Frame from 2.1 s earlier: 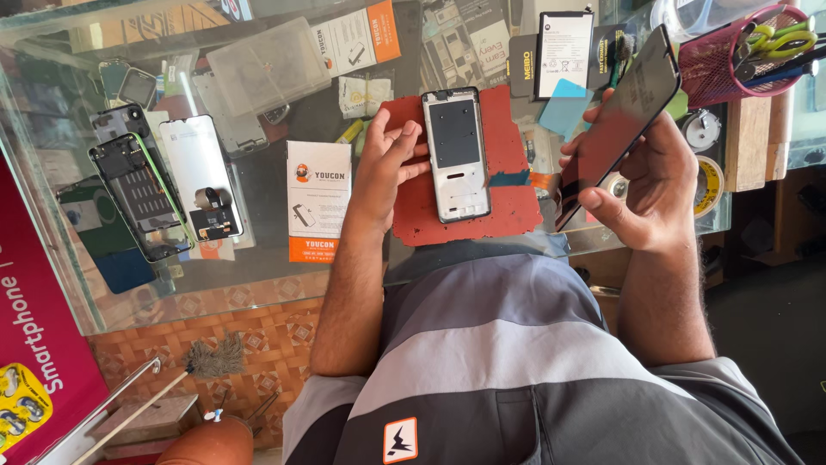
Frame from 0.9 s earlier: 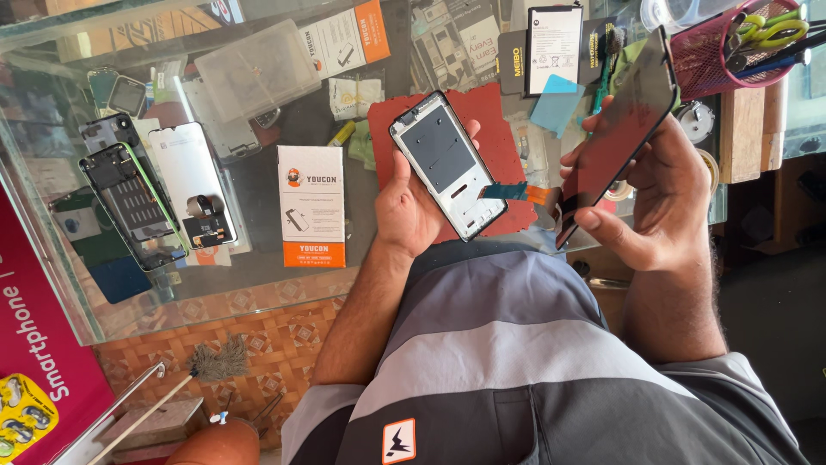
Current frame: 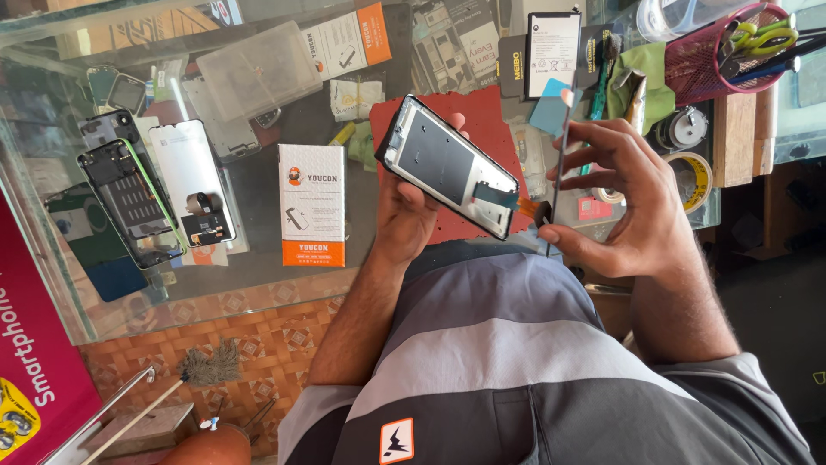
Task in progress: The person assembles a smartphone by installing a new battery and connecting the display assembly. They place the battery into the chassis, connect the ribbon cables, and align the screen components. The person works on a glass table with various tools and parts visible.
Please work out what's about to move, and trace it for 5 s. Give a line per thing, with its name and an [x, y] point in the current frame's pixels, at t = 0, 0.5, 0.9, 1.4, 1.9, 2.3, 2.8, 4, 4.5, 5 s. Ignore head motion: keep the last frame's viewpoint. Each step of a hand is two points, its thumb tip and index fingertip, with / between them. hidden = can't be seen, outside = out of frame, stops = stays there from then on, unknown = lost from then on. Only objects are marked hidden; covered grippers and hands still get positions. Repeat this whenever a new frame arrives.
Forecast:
phone chassis frame: [449, 168] [462, 179] [459, 178] [471, 185] [474, 185] [475, 184] [475, 183] [482, 184] [496, 185] [499, 183]
black display screen with printed film: [560, 168] [548, 160] [521, 180] [521, 174] [520, 170] [519, 169] [515, 170] [503, 186] stops
left hand: [410, 188]/[429, 118] [435, 215]/[413, 103] [439, 221]/[415, 118] [458, 230]/[434, 130] [458, 220]/[431, 126] [459, 219]/[430, 127] [465, 215]/[433, 126] [484, 213]/[447, 123] [499, 217]/[463, 125] [505, 216]/[465, 119]
right hand: [544, 227]/[571, 124] [535, 225]/[560, 119] [522, 250]/[537, 145] [522, 239]/[535, 133] [521, 238]/[532, 139] [518, 240]/[529, 140] [515, 239]/[524, 141] [513, 254]/[516, 153] stops

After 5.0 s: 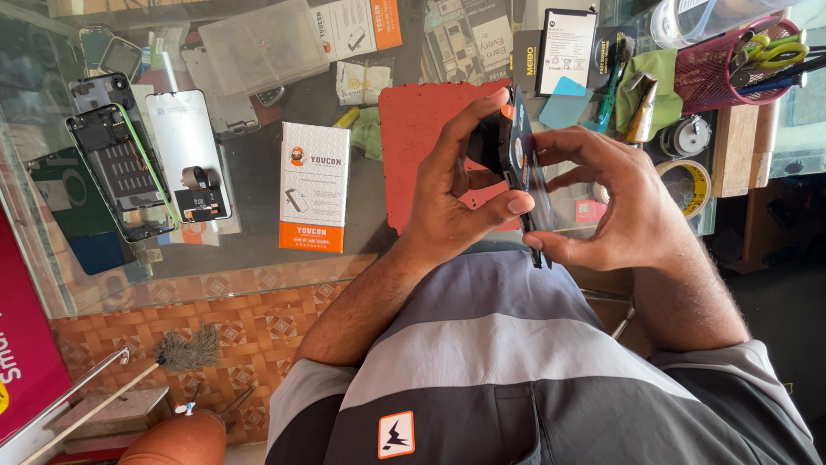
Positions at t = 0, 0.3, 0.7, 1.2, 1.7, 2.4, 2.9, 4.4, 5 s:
phone chassis frame: [518, 173] [561, 159] [588, 149] [586, 147] [580, 146] [543, 145] [540, 143] [528, 138] [531, 139]
black display screen with printed film: [530, 173] [579, 159] hidden hidden hidden [553, 145] [551, 144] [538, 139] [540, 140]
left hand: [527, 204]/[491, 103] [524, 239]/[490, 116] [538, 211]/[553, 188] [538, 194]/[539, 183] [530, 192]/[520, 190] [537, 221]/[492, 93] [518, 186]/[517, 168] [532, 201]/[518, 120] [536, 208]/[530, 120]
right hand: [532, 240]/[534, 140] [567, 226]/[561, 120] [596, 216]/[577, 105] [590, 208]/[570, 114] [582, 210]/[565, 113] [548, 190]/[552, 114] [551, 186]/[548, 114] [535, 178]/[541, 113] [535, 184]/[546, 109]

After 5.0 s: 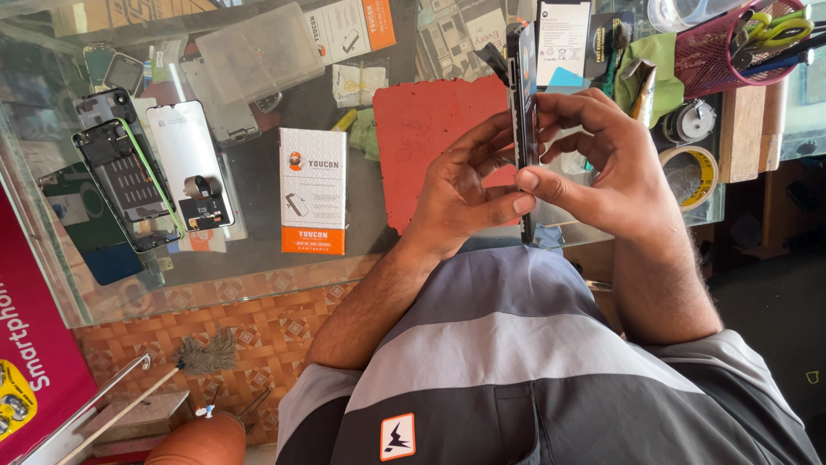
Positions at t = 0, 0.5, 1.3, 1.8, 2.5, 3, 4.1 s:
phone chassis frame: [519, 133] [518, 131] [520, 154] [481, 139] [484, 143] [480, 143] [473, 145]
black display screen with printed film: [528, 133] [528, 131] [530, 154] [482, 137] [485, 141] [481, 141] [478, 142]
left hand: [526, 203]/[519, 113] [527, 200]/[522, 119] [534, 243]/[532, 156] [450, 186]/[493, 102] [447, 179]/[499, 107] [453, 182]/[498, 109] [470, 188]/[453, 102]
right hand: [524, 179]/[532, 101] [525, 176]/[544, 97] [516, 224]/[542, 128] [541, 249]/[569, 186] [507, 227]/[526, 218] [510, 224]/[523, 217] [505, 215]/[499, 221]

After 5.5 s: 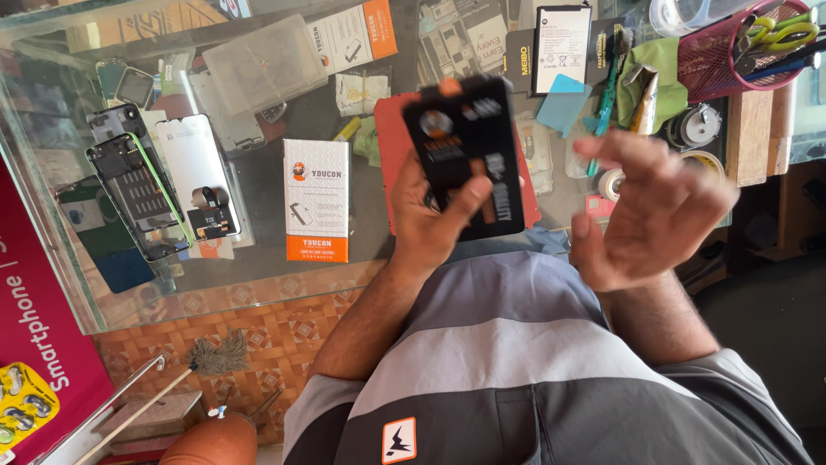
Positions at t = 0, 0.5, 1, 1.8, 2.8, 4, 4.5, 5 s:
phone chassis frame: [465, 158] [524, 190] [532, 208] [546, 217] [519, 218] [481, 166] [491, 165] [460, 171]
black display screen with printed film: [467, 160] [517, 206] [526, 221] [549, 225] [520, 225] [481, 176] [494, 179] hidden
left hand: [483, 179]/[465, 147] [518, 229]/[511, 197] [514, 237]/[506, 209] [436, 245]/[435, 155] [498, 189]/[500, 175] [422, 163]/[418, 138] [421, 170]/[420, 157] [417, 225]/[394, 180]
right hand: [580, 204]/[668, 164] [563, 188]/[678, 98] [583, 196]/[690, 102] [582, 214]/[691, 141] [553, 158]/[641, 72] [531, 201]/[583, 146] [543, 175]/[566, 161] [485, 198]/[486, 197]

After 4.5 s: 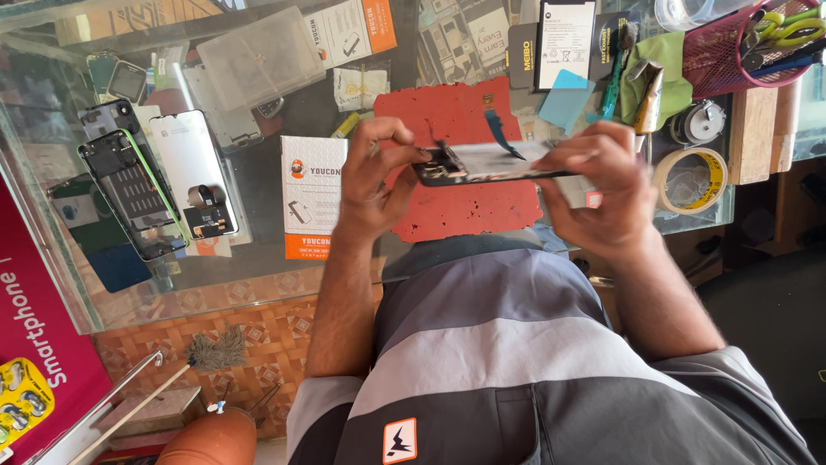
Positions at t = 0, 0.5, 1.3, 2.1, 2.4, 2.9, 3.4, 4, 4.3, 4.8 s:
phone chassis frame: [493, 163] [462, 168] [455, 168] [455, 168] [455, 168] [455, 168] [455, 168] [455, 168] [455, 168] [465, 172]
left hand: [422, 168]/[420, 155] [418, 222]/[395, 177] [419, 211]/[394, 190] [420, 208]/[399, 192] [417, 209]/[396, 195] [418, 208]/[395, 196] [418, 209]/[395, 195] [425, 214]/[396, 191] [485, 219]/[458, 125] [498, 194]/[492, 139]
right hand: [545, 173]/[569, 159] [486, 196]/[487, 194] [564, 154]/[537, 121] [514, 124]/[505, 94] [531, 139]/[520, 126] [518, 169]/[512, 162] [519, 166]/[514, 159] [516, 164]/[511, 158] [536, 141]/[546, 128] [515, 167]/[524, 144]

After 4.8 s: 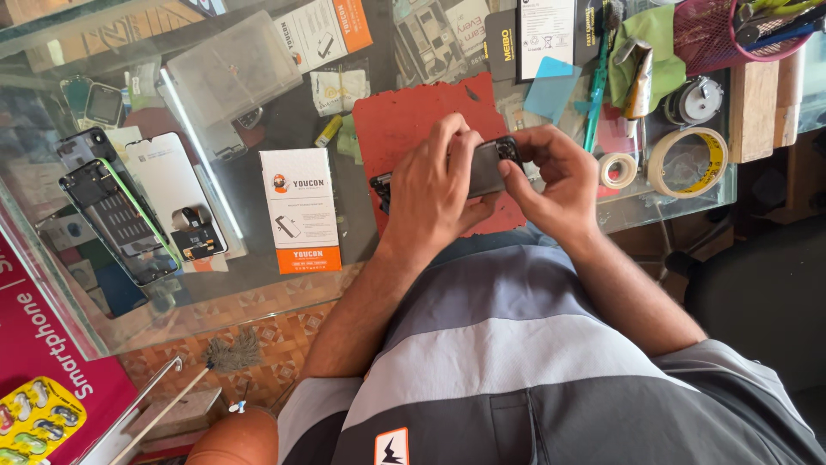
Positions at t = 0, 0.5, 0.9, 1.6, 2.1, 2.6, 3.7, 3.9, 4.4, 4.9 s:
phone chassis frame: [452, 173] [470, 186] [470, 187] [451, 169] [444, 165] [444, 169] [446, 171] [445, 174] stops
left hand: [488, 194]/[475, 139] [518, 195]/[481, 164] [519, 190]/[485, 166] [489, 196]/[491, 119] [484, 197]/[478, 131] [487, 196]/[478, 147] [457, 201]/[431, 145] [406, 195]/[387, 160] [395, 197]/[372, 173] [394, 195]/[380, 178]
right hand: [503, 165]/[512, 140] [509, 189]/[520, 173] [510, 189]/[522, 176] [544, 149]/[541, 122] [506, 168]/[495, 148] [504, 165]/[493, 146] [488, 189]/[466, 162] [490, 177]/[483, 155] [433, 190]/[430, 183] [430, 185]/[427, 179]

